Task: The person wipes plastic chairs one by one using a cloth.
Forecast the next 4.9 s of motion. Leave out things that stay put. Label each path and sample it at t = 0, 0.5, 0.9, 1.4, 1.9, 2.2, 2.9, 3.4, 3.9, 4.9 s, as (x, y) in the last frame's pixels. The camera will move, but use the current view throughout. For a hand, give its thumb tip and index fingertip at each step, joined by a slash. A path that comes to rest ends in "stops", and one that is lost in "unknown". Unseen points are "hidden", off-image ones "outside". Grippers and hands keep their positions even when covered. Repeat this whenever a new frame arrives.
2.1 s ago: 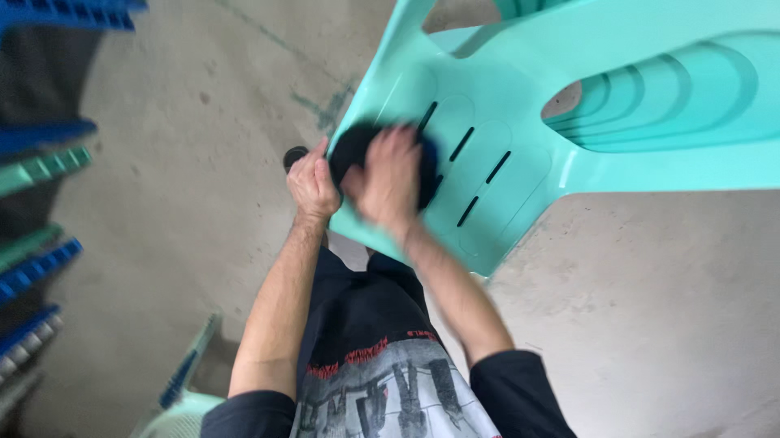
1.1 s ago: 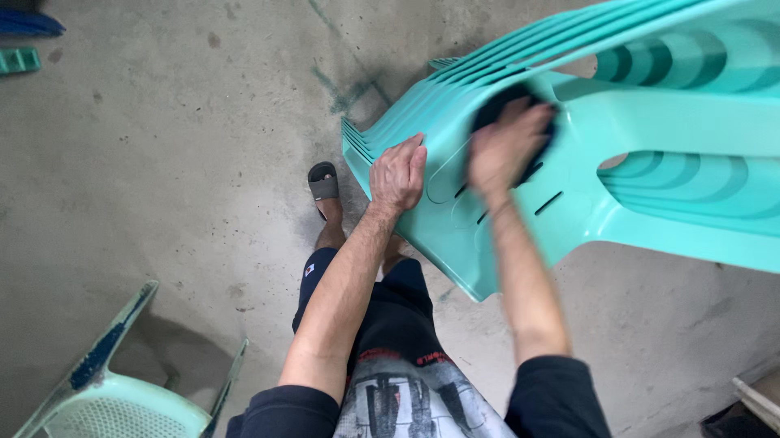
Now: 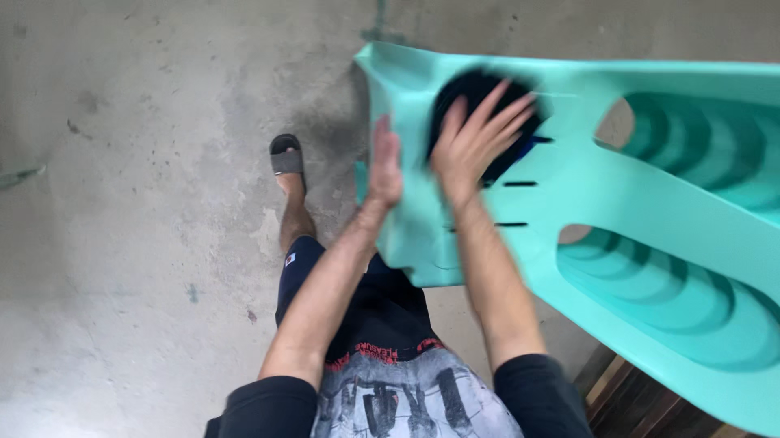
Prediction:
dark round cleaning cloth: (484, 124) (447, 199) (452, 252) (474, 178) outside outside (513, 267) (469, 201) (428, 247) (457, 203)
left hand: (391, 135)/(386, 114) (402, 134)/(393, 117) (387, 136)/(389, 114) (418, 139)/(373, 114) (408, 134)/(373, 115) (409, 131)/(377, 107) (393, 111)/(359, 114) (356, 120)/(380, 127) (349, 105)/(366, 113) (455, 19)/(426, 52)
right hand: (452, 116)/(498, 93) (427, 186)/(462, 159) (424, 243)/(459, 215) (447, 185)/(483, 151) (779, 240)/outside outside (512, 259)/(540, 290) (447, 178)/(489, 168) (387, 229)/(432, 208) (441, 165)/(471, 175)

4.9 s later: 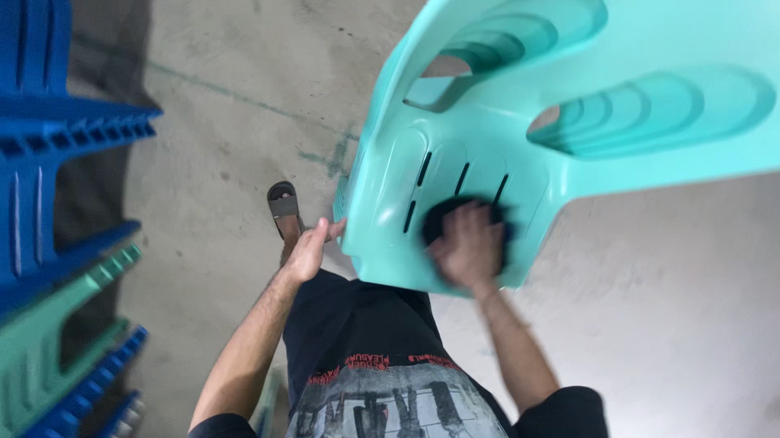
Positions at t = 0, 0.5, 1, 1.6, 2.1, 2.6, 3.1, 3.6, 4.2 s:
dark round cleaning cloth: (467, 236) (362, 222) (343, 242) (354, 215) (358, 181) (353, 231) (337, 216) (345, 215) (344, 187)
left hand: (325, 220)/(344, 220) (346, 256)/(335, 218) (365, 246)/(345, 215) (373, 203)/(364, 175) (378, 198)/(373, 162) (371, 239)/(358, 218) (357, 217)/(351, 204) (361, 214)/(354, 201) (368, 200)/(361, 166)
right hand: (429, 243)/(449, 209) (394, 236)/(404, 218) (394, 236)/(422, 217) (395, 209)/(423, 184) (383, 196)/(412, 165) (389, 201)/(421, 169) (393, 203)/(422, 170) (390, 202)/(422, 171) (385, 200)/(414, 170)

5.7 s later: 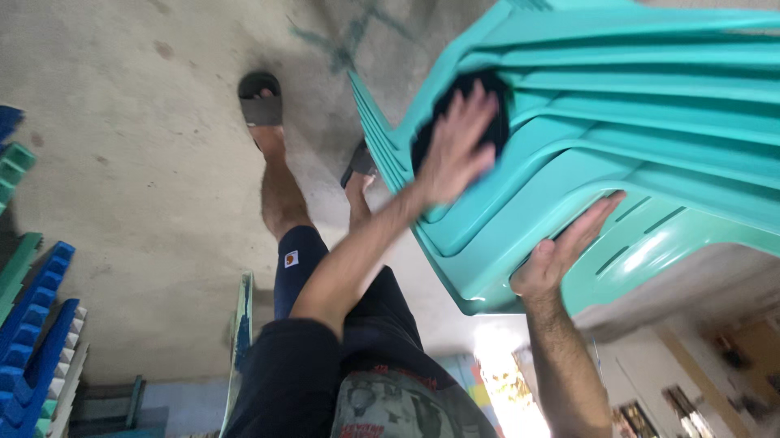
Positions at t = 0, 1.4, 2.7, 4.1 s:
dark round cleaning cloth: (462, 131) (415, 241) (609, 320) (537, 287)
left hand: (489, 161)/(484, 106) (432, 247)/(418, 218) (450, 350)/(450, 314) (582, 322)/(632, 311)
right hand: (546, 240)/(605, 201) (554, 237)/(610, 200) (608, 284)/(640, 277) (532, 306)/(522, 277)

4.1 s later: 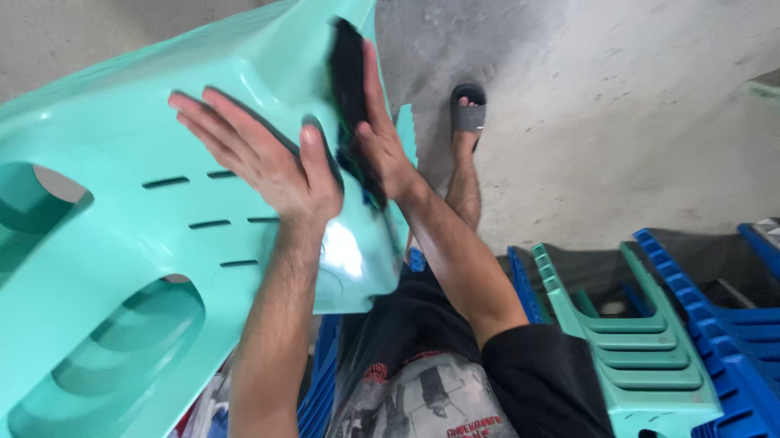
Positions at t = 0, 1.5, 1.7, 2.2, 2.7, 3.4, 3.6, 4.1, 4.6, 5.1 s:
dark round cleaning cloth: (353, 109) (364, 64) (348, 117) (374, 108) (375, 87) (230, 40) (220, 50) (343, 32) (264, 125) (279, 214)
left hand: (307, 134)/(215, 107) (288, 158)/(217, 112) (297, 156)/(232, 108) (301, 146)/(238, 97) (148, 125)/(121, 159) (129, 117)/(104, 150) (137, 115)/(124, 151) (137, 115)/(114, 151) (263, 259)/(244, 270) (326, 265)/(310, 274)
right hand: (367, 144)/(376, 76) (348, 68)/(367, 12) (359, 114)/(344, 75) (352, 90)/(340, 56) (342, 74)/(352, 40) (180, 75)/(207, 56) (182, 71)/(190, 55) (311, 42)/(314, 21) (305, 193)/(258, 167) (291, 234)/(241, 206)

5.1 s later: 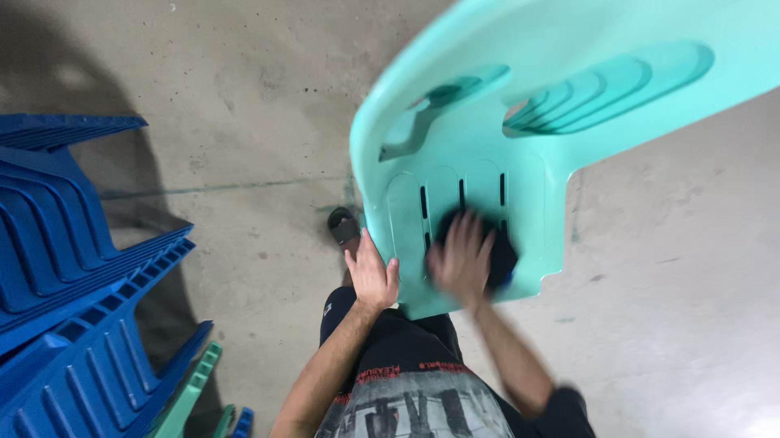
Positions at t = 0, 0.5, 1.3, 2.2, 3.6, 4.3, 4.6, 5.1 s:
dark round cleaning cloth: (473, 252) (448, 165) (501, 296) outside outside outside outside outside
left hand: (397, 258)/(364, 229) (393, 248)/(361, 226) (340, 417)/(340, 397) outside outside outside outside outside
right hand: (436, 241)/(463, 211) (404, 173)/(430, 135) (468, 281)/(476, 266) outside outside outside outside outside

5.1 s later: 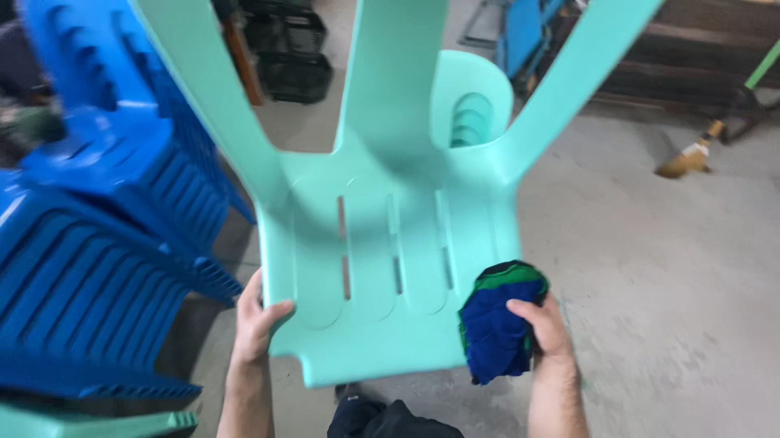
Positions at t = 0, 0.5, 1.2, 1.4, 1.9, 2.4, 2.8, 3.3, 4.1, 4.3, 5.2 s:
dark round cleaning cloth: (502, 321) (617, 269) (531, 228) (543, 187) (519, 175) (512, 178) (552, 230) (556, 234) (513, 230) (584, 227) (541, 234)
mint green plastic chair: (390, 183) (574, 161) (540, 178) (544, 175) (552, 173) (551, 172) (545, 177) (540, 184) (540, 187) (535, 190) (524, 197)
left hand: (291, 306)/(286, 267) (492, 189)/(492, 178) (482, 189)/(466, 196) (484, 188)/(465, 191) (484, 185)/(470, 193) (479, 186)/(470, 194) (485, 182)/(473, 193) (482, 179)/(475, 193) (479, 182)/(468, 201) (477, 182)/(463, 201) (473, 184)/(456, 202)
right hand: (510, 304)/(504, 278) (633, 252)/(628, 245) (519, 243)/(521, 225) (529, 199)/(531, 183) (502, 181)/(514, 167) (496, 179)/(512, 171) (532, 239)/(540, 223) (527, 249)/(531, 229) (499, 250)/(500, 228) (563, 246)/(557, 228) (551, 261)/(532, 238)

